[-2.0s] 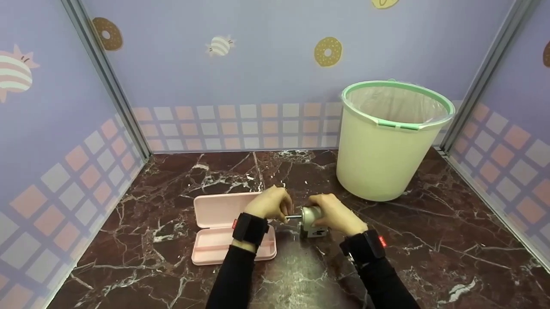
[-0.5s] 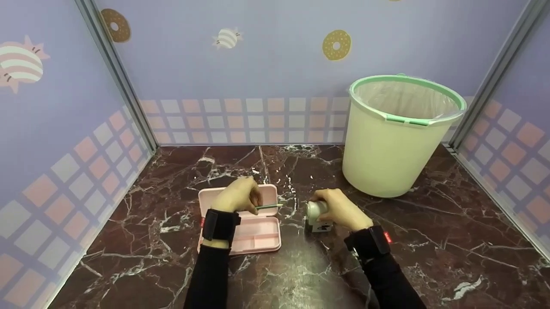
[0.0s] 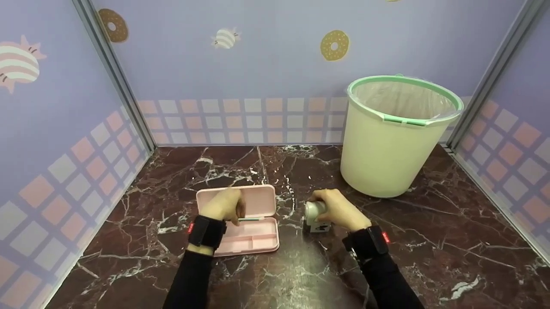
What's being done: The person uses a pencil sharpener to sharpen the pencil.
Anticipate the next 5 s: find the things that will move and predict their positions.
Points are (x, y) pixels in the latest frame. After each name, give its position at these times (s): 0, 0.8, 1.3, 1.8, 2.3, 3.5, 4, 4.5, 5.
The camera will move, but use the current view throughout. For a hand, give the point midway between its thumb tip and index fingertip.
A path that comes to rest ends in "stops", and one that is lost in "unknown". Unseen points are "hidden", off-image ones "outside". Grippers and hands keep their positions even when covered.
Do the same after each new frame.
green pencil: (244, 220) hidden hidden (228, 230) stops
pink pencil case: (241, 220) (241, 220) (241, 220) (241, 220) (238, 221) (227, 214) stops
white pencil sharpener: (316, 215) (316, 215) (316, 216) (316, 216) (322, 213) (322, 213) (316, 216) (318, 213) (318, 199)
right hand: (310, 209) (309, 210) (310, 209) (303, 205) (279, 231) (282, 213) (312, 211) (316, 207) (317, 195)

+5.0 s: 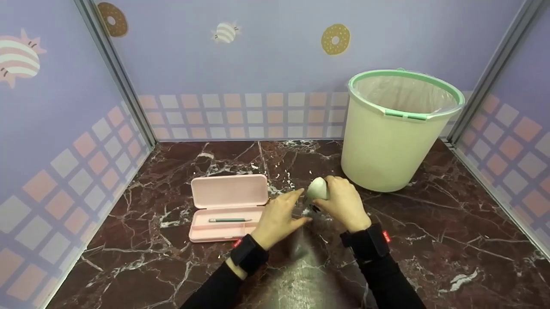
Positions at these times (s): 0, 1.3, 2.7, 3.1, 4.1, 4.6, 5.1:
white pencil sharpener: (319, 193) (317, 202) (313, 191) (309, 185) (301, 182) (315, 198) (317, 200)
clear shavings drawer: hidden hidden hidden hidden (353, 173) (419, 88) (416, 89)
left hand: (303, 200) (307, 201) (310, 195) (305, 188) (299, 185) (308, 200) (311, 202)
right hand: (317, 189) (312, 198) (310, 187) (312, 193) (356, 171) (420, 86) (415, 86)

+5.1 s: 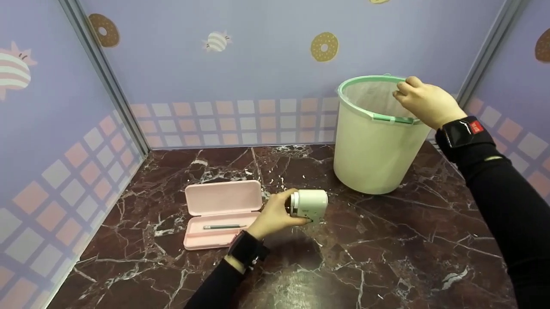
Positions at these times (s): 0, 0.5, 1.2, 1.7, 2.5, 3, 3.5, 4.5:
clear shavings drawer: (401, 94) (403, 92) (401, 93) (389, 94) (346, 174) (325, 203) (324, 206) hidden
right hand: (400, 91) (402, 86) (400, 89) (392, 96) (349, 175) (329, 201) (318, 205) unknown

